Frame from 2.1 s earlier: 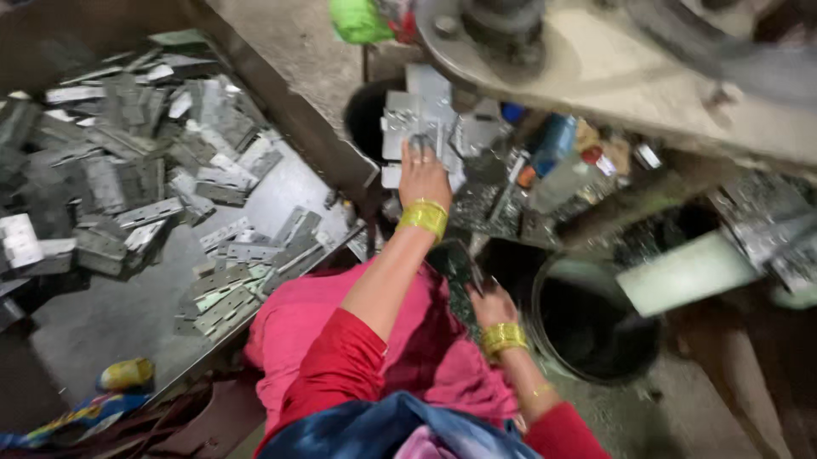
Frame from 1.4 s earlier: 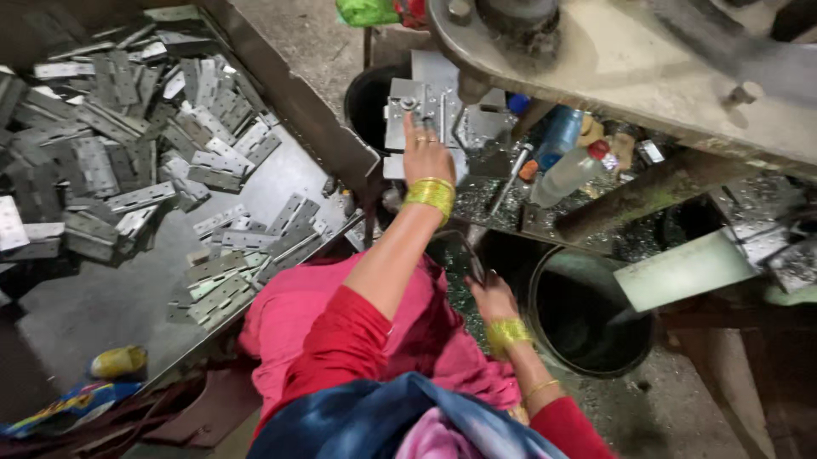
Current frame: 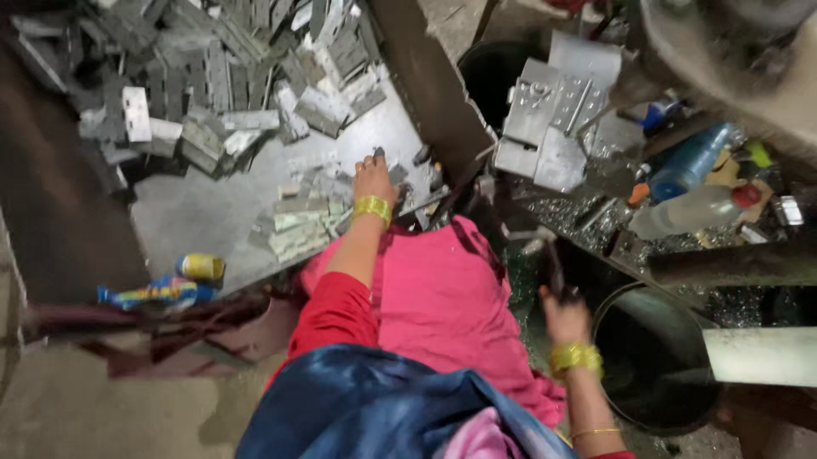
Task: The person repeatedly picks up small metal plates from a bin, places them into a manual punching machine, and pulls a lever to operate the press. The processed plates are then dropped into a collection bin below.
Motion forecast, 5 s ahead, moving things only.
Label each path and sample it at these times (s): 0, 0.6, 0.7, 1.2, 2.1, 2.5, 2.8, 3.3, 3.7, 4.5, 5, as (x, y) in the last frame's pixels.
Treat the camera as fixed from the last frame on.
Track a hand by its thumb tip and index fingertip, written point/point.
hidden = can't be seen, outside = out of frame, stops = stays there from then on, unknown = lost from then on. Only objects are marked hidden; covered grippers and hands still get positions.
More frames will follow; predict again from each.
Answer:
dark metal press lever: (555, 265) (553, 235) (553, 229) (550, 244) (546, 272) (543, 274) (552, 260) (551, 269) (548, 270) (578, 228) (593, 213)
bunch of steel hinge plates: (393, 181) (407, 168) (395, 161) (460, 227) (553, 129) (556, 123) (557, 115) (560, 110) (557, 109) (561, 147) (580, 130)
left hand: (397, 184)/(378, 147) (400, 163)/(400, 152) (394, 156)/(397, 147) (449, 215)/(448, 192) (554, 171)/(545, 167) (545, 168)/(539, 160) (554, 163)/(545, 150) (551, 151)/(546, 143) (550, 141)/(547, 125) (545, 168)/(544, 157) (585, 161)/(580, 152)
right hand: (545, 287)/(564, 288) (547, 258)/(561, 246) (536, 240)/(547, 217) (477, 235)/(490, 214) (541, 284)/(554, 277) (539, 277)/(555, 282) (541, 271)/(557, 283) (540, 279)/(555, 288) (538, 278)/(551, 283) (600, 212)/(616, 211) (603, 207)/(618, 207)

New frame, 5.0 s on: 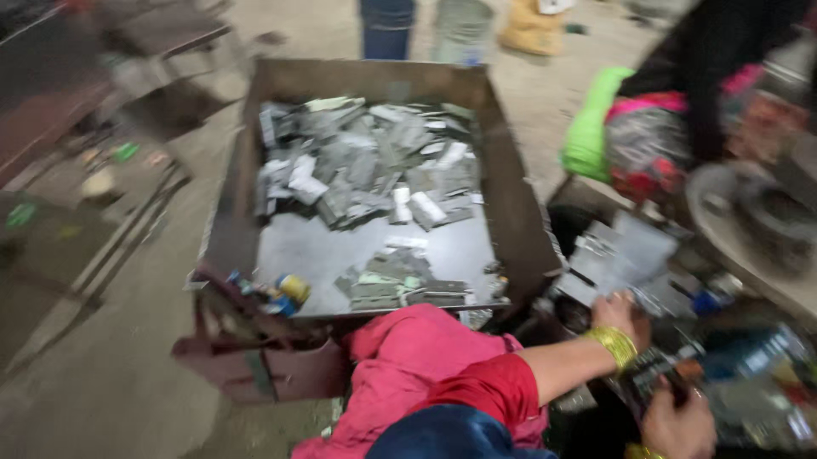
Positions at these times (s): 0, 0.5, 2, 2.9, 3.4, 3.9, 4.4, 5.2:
dark metal press lever: (645, 380) hidden (600, 409) (607, 403) (621, 361) (619, 360) (618, 380) (626, 381)
bunch of steel hinge plates: (641, 296) (623, 295) (628, 275) (632, 265) (632, 265) (632, 265) (632, 265) hidden
bunch of steel hinge plates: hidden hidden (443, 295) (443, 295) (456, 280) (611, 301) (616, 296) (619, 294)
left hand: (643, 325)/(639, 316) (616, 324)/(610, 320) (614, 307)/(610, 303) (576, 310)/(583, 297) (454, 281)/(456, 282) (595, 302)/(598, 291) (610, 328)/(604, 318) (611, 330)/(604, 324)
right hand: (656, 376)/(671, 382) (629, 345)/(644, 341) (578, 427)/(595, 442) (607, 419)/(625, 433) (639, 364)/(656, 370) (638, 357)/(653, 363) (638, 378)/(656, 383) (631, 369)/(649, 369)

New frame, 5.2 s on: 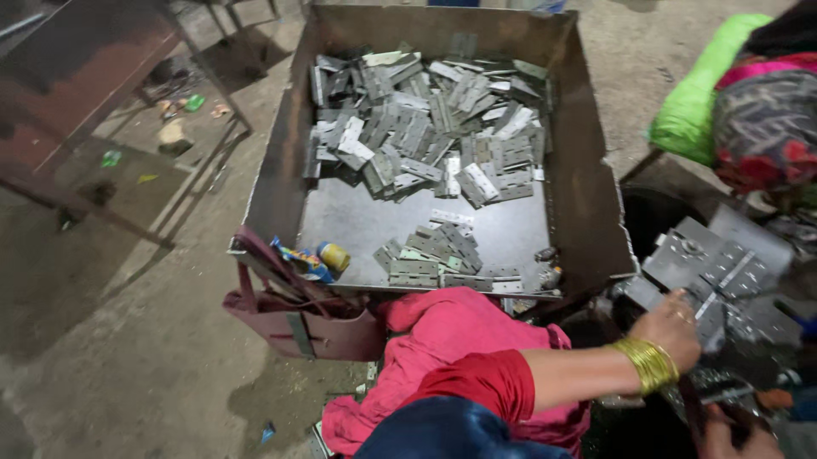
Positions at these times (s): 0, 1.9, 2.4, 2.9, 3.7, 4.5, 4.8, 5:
dark metal press lever: (691, 402) (683, 398) (680, 398) (676, 398) (651, 422) (652, 422) (651, 426) (625, 438)
bunch of steel hinge plates: (703, 310) (708, 304) (697, 297) (698, 301) (700, 306) (703, 298) (710, 290) (712, 289)
left hand: (685, 350)/(677, 339) (698, 337)/(689, 322) (688, 327)/(692, 306) (690, 328)/(684, 306) (688, 336)/(671, 325) (683, 327)/(669, 314) (685, 318)/(677, 310) (684, 312)/(685, 295)
right hand: (700, 390)/(724, 394) (658, 393)/(678, 378) (642, 340)/(656, 323) (661, 424)/(672, 419) (628, 435)/(634, 457) (626, 433)/(633, 445) (625, 431)/(633, 451) (623, 435)/(639, 453)

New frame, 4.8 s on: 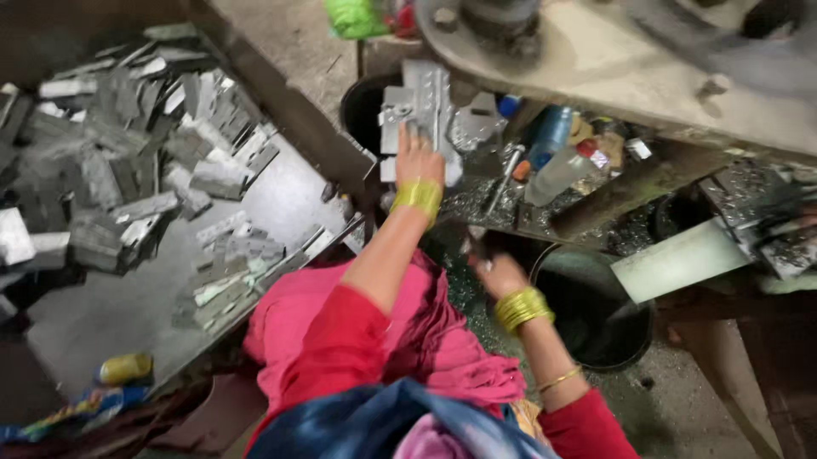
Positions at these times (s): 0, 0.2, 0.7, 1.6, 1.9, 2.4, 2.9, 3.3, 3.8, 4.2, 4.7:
dark metal press lever: (476, 246) (470, 267) (472, 262) (464, 221) (472, 225) (466, 224) (462, 218) (466, 259) (465, 235) (468, 238) (469, 254)
bunch of steel hinge plates: (431, 128) (431, 126) (431, 118) (446, 171) (462, 153) (437, 148) (435, 154) (432, 154) (433, 140) (433, 138) (432, 122)
left hand: (434, 159)/(429, 157) (431, 156)/(425, 143) (431, 147)/(428, 138) (428, 198)/(432, 186) (471, 164)/(469, 150) (440, 173)/(432, 157) (440, 165)/(429, 159) (435, 177)/(426, 167) (439, 170)/(433, 164) (439, 163)/(430, 160) (434, 157)/(430, 147)
right hand: (465, 265)/(481, 270) (467, 267)/(484, 268) (463, 270)/(480, 267) (467, 231)/(480, 223) (469, 232)/(476, 226) (465, 235)/(475, 229) (463, 234)/(478, 217) (463, 270)/(475, 267) (461, 262)/(476, 263) stops

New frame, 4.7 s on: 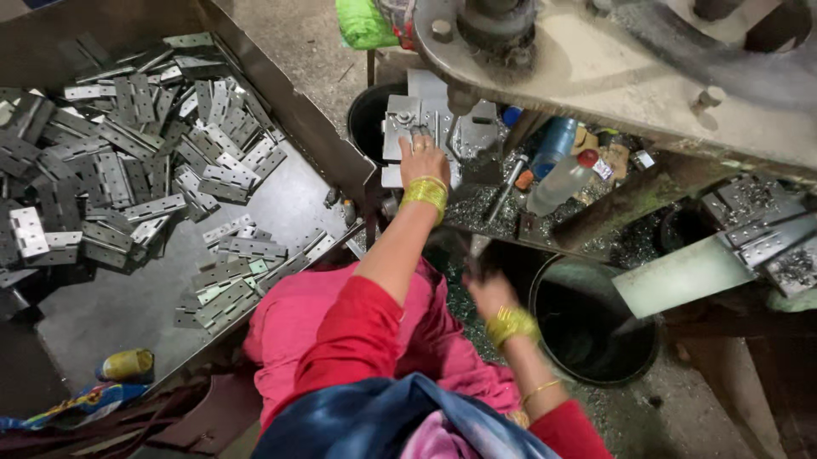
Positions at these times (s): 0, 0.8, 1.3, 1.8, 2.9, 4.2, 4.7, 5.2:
dark metal press lever: (471, 263) (484, 256) (463, 218) (464, 220) (469, 230) (472, 277) (473, 274) (477, 223)
bunch of steel hinge plates: (249, 245) (249, 245) (256, 238) (260, 221) (440, 172) (436, 135) (435, 121) (440, 185)
left hand: (437, 166)/(433, 156) (426, 170)/(424, 156) (250, 246)/(218, 229) (251, 222)/(242, 216) (443, 203)/(439, 199) (439, 164)/(430, 152) (436, 153)/(432, 140) (428, 203)/(433, 192)
right hand: (465, 274)/(483, 273) (477, 273)/(499, 271) (487, 204)/(503, 200) (484, 213)/(498, 208) (476, 233)/(489, 228) (469, 279)/(488, 276) (463, 284)/(481, 282) (483, 208)/(520, 193)

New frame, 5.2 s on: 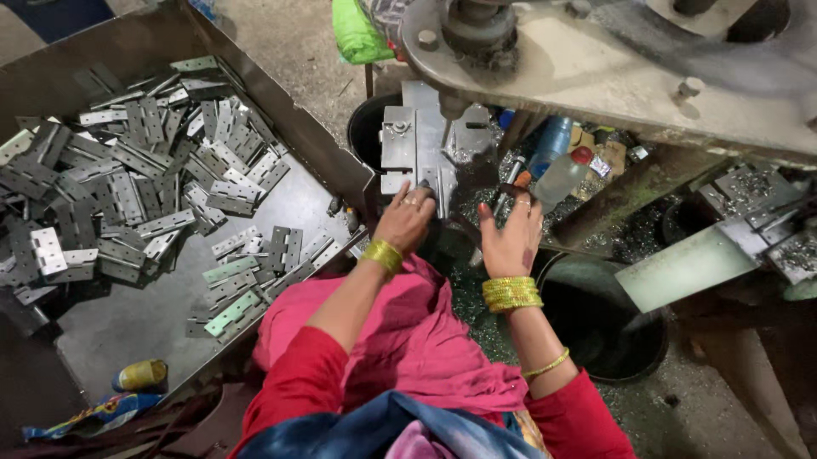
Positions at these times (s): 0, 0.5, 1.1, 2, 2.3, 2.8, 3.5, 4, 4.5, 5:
dark metal press lever: (475, 223) (468, 226) (475, 272) (477, 254) (476, 272) (484, 268) (463, 219) (493, 289) (474, 242) (471, 256)
bunch of steel hinge plates: (438, 189) (439, 176) (432, 167) (429, 144) (424, 142) (423, 134) (429, 128) hidden hidden hidden
bunch of steel hinge plates: hidden hidden hidden hidden (233, 301) (233, 301) (230, 263) (477, 244) (435, 175) (433, 151)
left hand: (427, 207)/(432, 196) (442, 194)/(436, 191) (437, 188)/(431, 182) (437, 170)/(433, 167) (433, 169)/(431, 160) (431, 159)/(429, 148) (225, 260)/(218, 252) (459, 255)/(457, 232) (425, 201)/(424, 168) (441, 184)/(431, 186)
right hand: (480, 208)/(515, 192) (473, 223)/(493, 210) (470, 280)/(486, 274) (472, 277)/(490, 279) (468, 284)/(485, 281) (474, 286)/(485, 273) (484, 208)/(505, 200) (484, 256)/(481, 251) (475, 249)/(480, 238) (464, 272)/(477, 262)

